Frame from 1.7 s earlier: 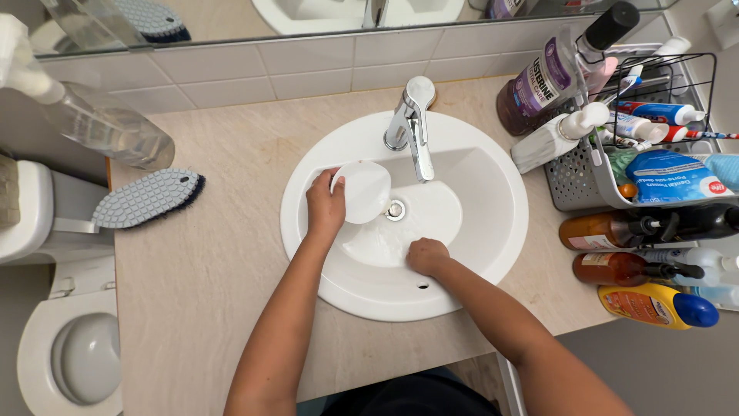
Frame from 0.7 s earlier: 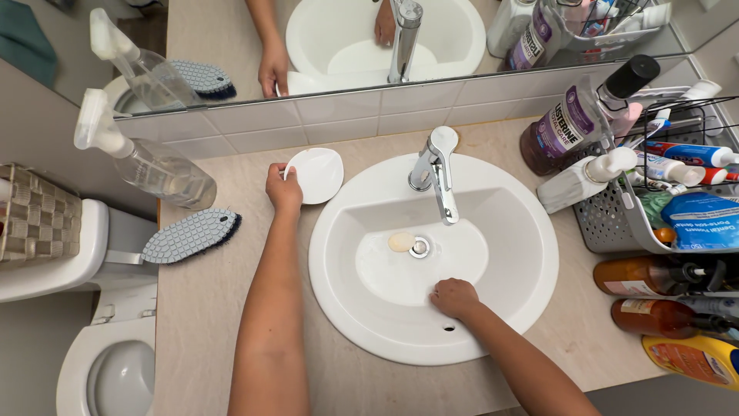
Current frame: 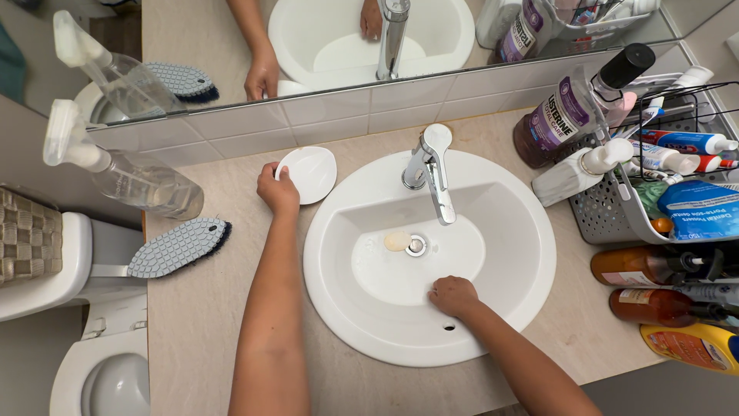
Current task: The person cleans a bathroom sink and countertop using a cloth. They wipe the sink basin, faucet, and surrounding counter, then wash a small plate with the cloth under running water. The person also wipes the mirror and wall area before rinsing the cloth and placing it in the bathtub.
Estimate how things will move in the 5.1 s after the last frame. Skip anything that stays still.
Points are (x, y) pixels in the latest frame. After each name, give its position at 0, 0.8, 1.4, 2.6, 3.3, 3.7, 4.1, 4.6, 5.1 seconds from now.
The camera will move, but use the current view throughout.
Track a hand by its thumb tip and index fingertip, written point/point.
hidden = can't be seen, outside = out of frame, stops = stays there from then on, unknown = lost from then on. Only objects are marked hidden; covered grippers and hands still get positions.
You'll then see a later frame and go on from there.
small cream soap bar: (396, 240) hidden hidden hidden (413, 274) (356, 192) (313, 175) (327, 184) (327, 184)
white cleaning cloth: hidden (364, 216) (429, 229) (443, 243) (438, 248) (450, 246) (450, 243) (456, 188) (500, 172)
chrome faucet lever: (438, 150) (438, 150) (438, 150) (438, 150) (438, 150) (438, 150) (438, 150) (443, 151) (442, 131)
left hand: (283, 169)/(280, 168) (289, 181)/(281, 178) (400, 243)/(409, 239) (388, 250)/(389, 238) (408, 275)/(414, 268) (359, 199)/(351, 188) (310, 183)/(295, 172) (436, 229)/(432, 222) (458, 215)/(447, 224)
right hand: (432, 295)/(441, 298) (350, 216)/(358, 194) (428, 242)/(426, 219) (438, 255)/(435, 240) (429, 256)/(427, 242) (442, 252)/(442, 238) (441, 248)/(440, 235) (435, 192)/(455, 183) (454, 163)/(445, 125)

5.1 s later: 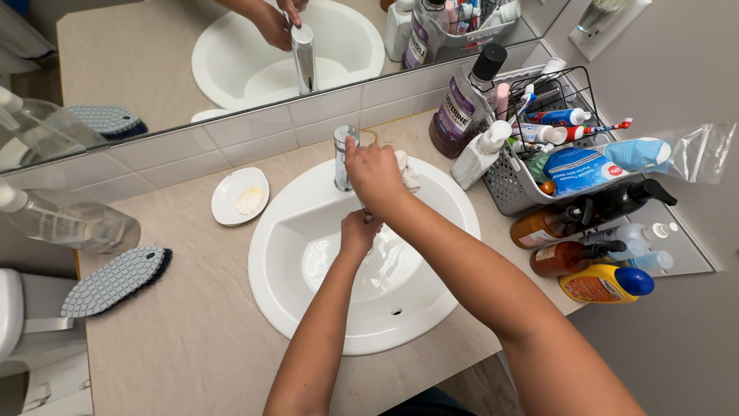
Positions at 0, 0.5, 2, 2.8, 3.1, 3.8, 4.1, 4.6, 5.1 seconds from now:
white cleaning cloth: (405, 172) (409, 173) (393, 227) (395, 232) (388, 227) (366, 183) (381, 190) (365, 116) (296, 116)
left hand: (382, 218)/(375, 228) (377, 224)/(375, 227) (371, 215)/(370, 216) (376, 216)/(373, 218) (370, 225)/(373, 228) (371, 238)/(367, 242) (359, 247)/(354, 250) (327, 243)/(326, 238) (316, 238)/(319, 233)
right hand: (365, 170)/(350, 137) (364, 176)/(345, 139) (385, 207)/(386, 203) (386, 211)/(384, 210) (385, 203)/(383, 207) (347, 180)/(352, 177) (372, 188)/(371, 180) (378, 116)/(376, 102) (312, 121)/(285, 121)

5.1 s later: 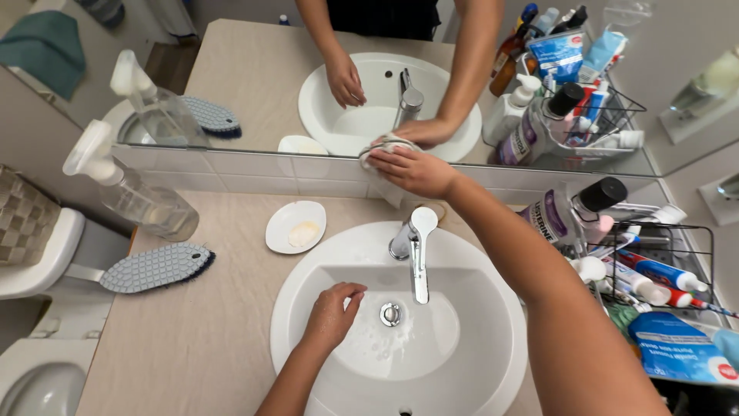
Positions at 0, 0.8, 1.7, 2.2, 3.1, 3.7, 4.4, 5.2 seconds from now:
white cleaning cloth: (386, 165) (442, 178) (420, 169) (342, 141) (283, 163) (290, 168) (311, 168) (218, 175)
left hand: (359, 290)/(363, 285) (376, 293)/(378, 289) (347, 298)/(352, 293) (323, 289)/(322, 290) (264, 298)/(267, 297) (255, 298)/(258, 296) (255, 305)/(260, 301) (248, 313)/(253, 310)
right hand: (398, 174)/(373, 166) (448, 193)/(436, 174) (432, 182)/(406, 164) (352, 157)/(325, 144) (301, 178)/(273, 155) (312, 175)/(289, 152) (327, 181)/(308, 157) (236, 185)/(211, 166)

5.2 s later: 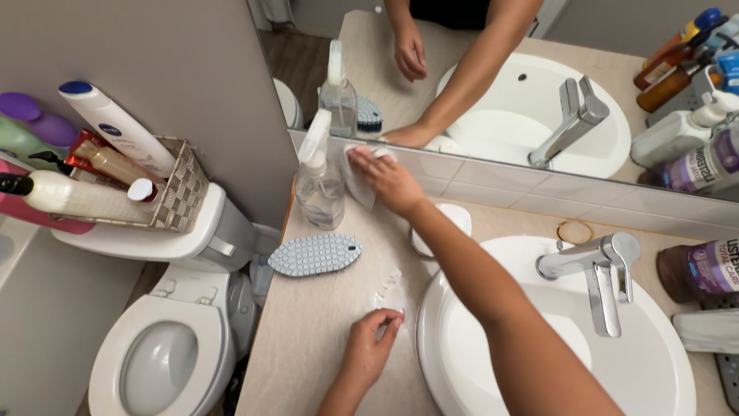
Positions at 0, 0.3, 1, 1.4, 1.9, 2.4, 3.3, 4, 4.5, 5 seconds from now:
white cleaning cloth: (360, 173) (365, 183) (432, 175) (412, 170) (501, 194) (477, 211) (602, 225) (610, 236) (603, 229) (597, 251)
left hand: (398, 322)/(399, 319) (392, 320)/(395, 317) (406, 309)/(409, 305) (443, 311)/(444, 306) (465, 318)/(467, 316) (474, 327)/(475, 325) (509, 338)/(509, 338) (517, 358)/(515, 358) (514, 367)/(512, 368) (518, 378)/(510, 374)
right hand: (376, 185)/(356, 163) (383, 195)/(360, 176) (454, 188)/(428, 168) (429, 185)/(407, 163) (520, 192)/(520, 189) (466, 211)/(464, 209) (621, 209)/(623, 205) (611, 244)/(608, 235) (605, 240)/(598, 229) (596, 267)/(590, 255)

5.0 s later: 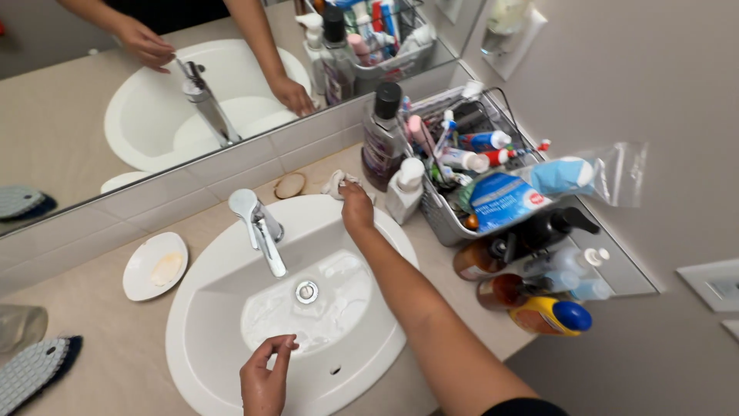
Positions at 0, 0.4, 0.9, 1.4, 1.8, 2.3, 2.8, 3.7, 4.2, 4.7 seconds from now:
white cleaning cloth: (339, 184) (381, 248) (458, 323) (613, 281) (602, 251) (590, 215) (604, 202) (609, 163) (613, 232) (674, 189)
left hand: (290, 340)/(292, 338) (324, 314)/(322, 304) (415, 330)/(413, 305) (465, 329)/(465, 313) (494, 319)/(495, 306) (474, 321)/(474, 308) (477, 320)/(478, 306) (476, 319)/(477, 308) (489, 323)/(492, 312) (515, 280)/(518, 259)
right hand: (346, 196)/(339, 190) (396, 262)/(385, 251) (472, 331)/(479, 312) (605, 307)/(613, 291) (586, 262)/(587, 245) (583, 235)/(582, 222) (583, 213)/(582, 197) (612, 182)/(609, 167) (606, 249)/(608, 235) (674, 213)/(684, 189)

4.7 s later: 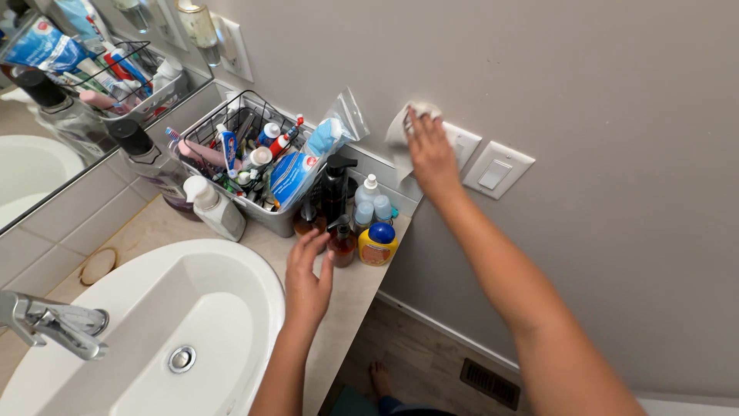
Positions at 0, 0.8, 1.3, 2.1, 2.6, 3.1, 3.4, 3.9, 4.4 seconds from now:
white cleaning cloth: (409, 131) (466, 87) (493, 92) (473, 172) (463, 192) (472, 161) (462, 231) (462, 242) (445, 232)
left hand: (331, 254)/(327, 236) (324, 254)/(320, 235) (326, 251)/(325, 232) (353, 265)/(352, 246) (377, 236)/(378, 216) (404, 245)/(407, 227) (408, 261)/(410, 245) (419, 274)/(422, 256) (361, 305)/(364, 289)
right hand: (419, 146)/(413, 127) (476, 95)/(474, 88) (500, 93)/(496, 88) (465, 185)/(468, 175) (460, 201)/(459, 186) (461, 179)/(463, 165) (463, 251)/(458, 235) (473, 249)/(467, 233) (456, 241)/(449, 226)

